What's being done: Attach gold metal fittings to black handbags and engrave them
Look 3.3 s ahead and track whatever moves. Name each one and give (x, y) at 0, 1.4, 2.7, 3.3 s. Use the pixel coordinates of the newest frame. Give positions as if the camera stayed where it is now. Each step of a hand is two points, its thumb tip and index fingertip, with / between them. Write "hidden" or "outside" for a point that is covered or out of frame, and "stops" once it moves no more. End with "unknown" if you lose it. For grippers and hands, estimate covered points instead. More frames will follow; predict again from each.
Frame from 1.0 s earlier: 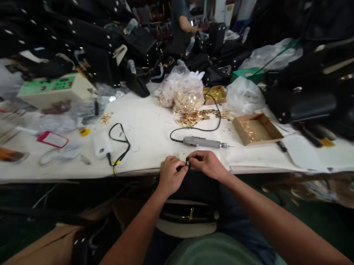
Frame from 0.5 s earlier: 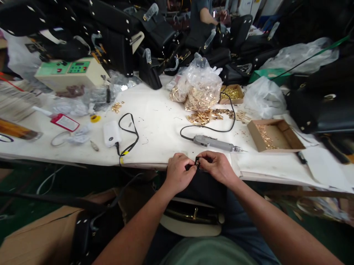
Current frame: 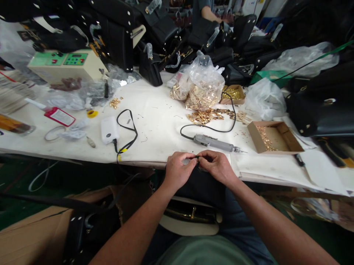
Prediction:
left hand: (194, 160)/(195, 157) (193, 157)/(194, 155) (196, 169)/(196, 165) (196, 170)/(196, 167)

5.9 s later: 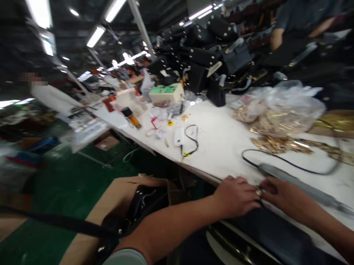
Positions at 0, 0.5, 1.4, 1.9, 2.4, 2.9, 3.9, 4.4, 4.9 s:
black handbag with cream flap: (265, 237) (249, 232) (259, 228) (268, 223) (270, 217) (269, 216) (271, 216) (272, 219) (272, 222)
small gold clasp plate: (259, 193) (257, 188) stops
left hand: (262, 210)/(256, 200) (258, 202)/(258, 197) (253, 196)/(260, 196) (252, 194)/(261, 195) (250, 193)/(256, 193) (248, 192)/(256, 192) (249, 192)/(256, 192) (249, 192)/(257, 193) (253, 193)/(261, 194)
right hand: (261, 191)/(260, 192) (262, 187)/(261, 188) (269, 188)/(264, 184) (317, 149)/(311, 148) (325, 142)/(315, 137) (309, 138)/(313, 137) (318, 143)/(320, 141) (318, 145)/(320, 141) (322, 142)/(319, 140)

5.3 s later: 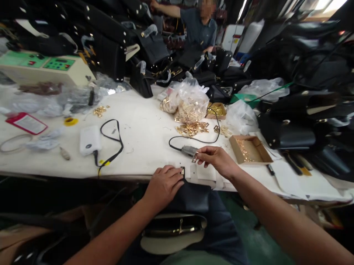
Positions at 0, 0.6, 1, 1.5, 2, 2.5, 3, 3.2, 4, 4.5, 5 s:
rectangular gold frame fitting: (195, 157) (183, 172) stops
left hand: (182, 183)/(184, 179) (183, 184)/(183, 179) (182, 184)/(182, 171) (183, 184)/(184, 177) stops
right hand: (197, 155)/(196, 157) (184, 169)/(183, 170) (184, 169)/(183, 171) (185, 170)/(184, 171) (184, 170)/(183, 171) (184, 170)/(183, 171) (185, 170)/(182, 169) (186, 175)/(183, 170) (184, 176)/(182, 172) (187, 175)/(185, 171) (186, 178)/(183, 174)

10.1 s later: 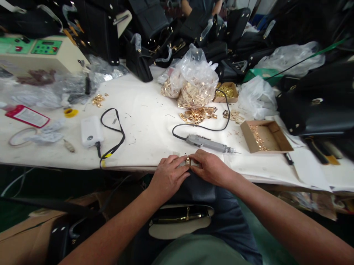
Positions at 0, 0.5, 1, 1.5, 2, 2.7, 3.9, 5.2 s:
black handbag with cream flap: (184, 205) (190, 199) (189, 200) (190, 199) (190, 200) (183, 206) stops
gray corded electric screwdriver: (208, 144) (204, 142) (234, 115) (258, 107) (252, 107) (210, 133) (210, 135) (201, 133)
right hand: (192, 166)/(188, 164) (204, 150)/(203, 143) (239, 120)/(232, 121) (246, 102)/(243, 114) (244, 100)/(240, 112) (203, 128)/(200, 134) (201, 132)/(198, 136) (178, 140)/(185, 143)

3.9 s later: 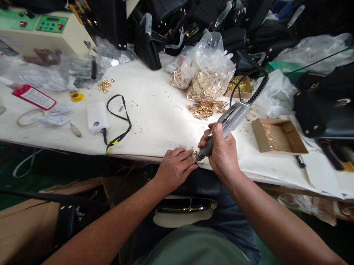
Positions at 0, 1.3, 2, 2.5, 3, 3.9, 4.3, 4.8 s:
black handbag with cream flap: (187, 197) (187, 197) (188, 201) (194, 193) (195, 192) (187, 199) stops
gray corded electric screwdriver: (224, 128) (215, 126) (218, 121) (306, 102) (284, 109) (227, 130) stops
right hand: (216, 124)/(210, 129) (189, 130)/(196, 135) (207, 125)/(201, 133) (309, 92)/(288, 104) (281, 102)/(268, 112) (240, 116)/(219, 126) (237, 118)/(217, 127) (236, 118)/(217, 128)

